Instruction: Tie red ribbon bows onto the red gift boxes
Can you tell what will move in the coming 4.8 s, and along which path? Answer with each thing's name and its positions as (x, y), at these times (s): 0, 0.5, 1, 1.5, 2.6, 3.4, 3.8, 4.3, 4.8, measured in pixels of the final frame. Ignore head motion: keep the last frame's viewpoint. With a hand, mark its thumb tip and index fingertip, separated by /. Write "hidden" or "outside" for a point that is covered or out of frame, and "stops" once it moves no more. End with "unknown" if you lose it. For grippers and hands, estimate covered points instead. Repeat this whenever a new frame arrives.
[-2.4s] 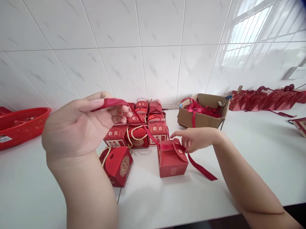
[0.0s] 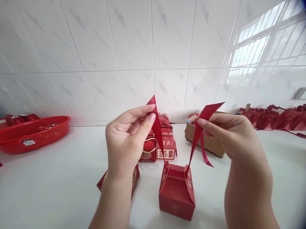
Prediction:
red satin ribbon: (176, 169) (178, 173) (178, 178) (178, 178) (178, 179) (179, 181) (178, 180) (189, 171) (179, 179)
left hand: (156, 116)/(154, 109) (160, 118)/(158, 111) (163, 119)/(158, 108) (158, 115)/(153, 110) (161, 116)/(156, 116) (189, 129)/(181, 128) (186, 128)/(177, 123) (185, 134)/(184, 140) (180, 133)/(173, 146)
right hand: (198, 120)/(194, 123) (204, 122)/(201, 132) (204, 121)/(201, 131) (202, 120)/(199, 127) (206, 118)/(201, 123) (186, 134)/(181, 138) (181, 134)/(181, 142) (187, 125)/(184, 133) (181, 143)/(179, 148)

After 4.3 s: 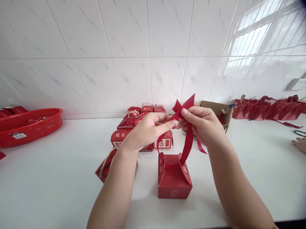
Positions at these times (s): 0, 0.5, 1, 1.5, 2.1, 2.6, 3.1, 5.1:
red satin ribbon: (184, 156) (174, 163) (173, 136) (171, 135) (169, 132) (169, 132) (168, 130) (174, 154)
left hand: (180, 121)/(179, 127) (175, 120)/(169, 133) (167, 133)/(177, 131) (170, 130)/(171, 129) (166, 131)/(170, 130) (166, 122)/(166, 119) (156, 121)/(159, 116) (143, 122)/(145, 116)
right hand: (183, 112)/(180, 121) (176, 131)/(175, 135) (177, 128)/(184, 138) (177, 125)/(181, 134) (175, 124)/(178, 133) (177, 123)/(184, 133) unknown

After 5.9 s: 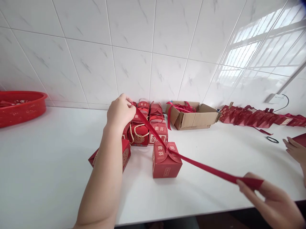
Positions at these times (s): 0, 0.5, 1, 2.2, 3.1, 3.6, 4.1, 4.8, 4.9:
small red gift box: (166, 161) (173, 154) (175, 145) (166, 159) (165, 160) stops
red satin ribbon: (167, 151) (169, 144) (169, 141) (165, 146) (166, 148) stops
left hand: (133, 109)/(132, 105) (160, 97)/(152, 88) (159, 96)/(156, 92) (156, 146)/(154, 153) (152, 150)/(149, 155) (159, 149)/(158, 149) (158, 147)/(155, 153) (153, 150)/(152, 156) (152, 150)/(152, 156)
right hand: (234, 190)/(243, 198) (190, 99)/(186, 102) (189, 97)/(186, 102) (165, 139)/(167, 141) (165, 141)/(166, 143) (168, 142)/(168, 143) (168, 141)/(169, 143) stops

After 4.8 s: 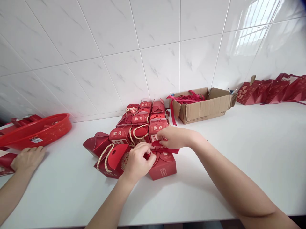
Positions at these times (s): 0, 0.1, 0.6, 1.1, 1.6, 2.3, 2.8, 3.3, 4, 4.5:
small red gift box: (162, 163) (162, 163) (162, 162) (162, 162) (159, 158) (166, 159) (163, 168) (172, 164) (168, 164) (168, 164)
left hand: (149, 153)/(147, 159) (149, 153)/(146, 160) (148, 153)/(145, 159) (148, 154)/(144, 161) (145, 147)/(135, 155) (142, 142)/(144, 147) (132, 117)/(127, 116) (153, 95)/(143, 88) (148, 92)/(147, 92) (151, 89)/(151, 97)
right hand: (163, 143)/(167, 144) (163, 143)/(167, 144) (165, 136)/(171, 136) (182, 137)/(185, 136) (184, 135)/(186, 135) (189, 121)/(194, 123) (188, 99)/(187, 105) (182, 97)/(180, 97) (178, 98)/(179, 102) (175, 100)/(176, 105)

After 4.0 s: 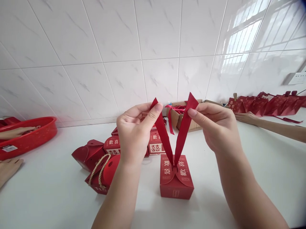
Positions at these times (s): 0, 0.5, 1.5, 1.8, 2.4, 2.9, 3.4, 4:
small red gift box: (176, 178) (176, 178) (176, 184) (172, 181) (173, 181) (174, 168) (171, 167) (171, 170)
red satin ribbon: (175, 164) (174, 165) (174, 170) (170, 168) (169, 167) (171, 157) (168, 155) (179, 155)
left hand: (163, 104)/(159, 104) (168, 103)/(166, 109) (150, 102)/(147, 101) (147, 101)/(142, 100) (136, 99)/(133, 97) (139, 104)/(137, 107) (131, 116)/(127, 112) (170, 163)/(168, 160)
right hand: (190, 111)/(189, 115) (188, 113)/(188, 117) (198, 109)/(198, 116) (198, 108)/(199, 115) (200, 105)/(201, 110) (195, 106)/(195, 110) (200, 115)/(201, 115) (179, 157)/(176, 154)

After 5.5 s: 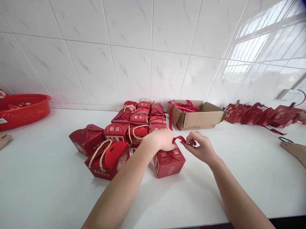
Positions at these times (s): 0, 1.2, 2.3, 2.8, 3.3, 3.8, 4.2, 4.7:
red satin ribbon: (178, 139) (173, 149) (170, 152) stops
left hand: (175, 148)/(169, 148) (167, 139)/(168, 141) (171, 141)/(165, 143) (169, 141)/(167, 144) (177, 151)/(175, 142) (171, 146)/(170, 142) (160, 151)/(159, 148) (160, 147)/(161, 147)
right hand: (184, 142)/(191, 146) (179, 145)/(180, 147) (172, 144)/(176, 147) (171, 147)/(169, 148) (170, 147)/(171, 149) (172, 147)/(171, 150) (172, 154)/(168, 152) (172, 150)/(170, 151)

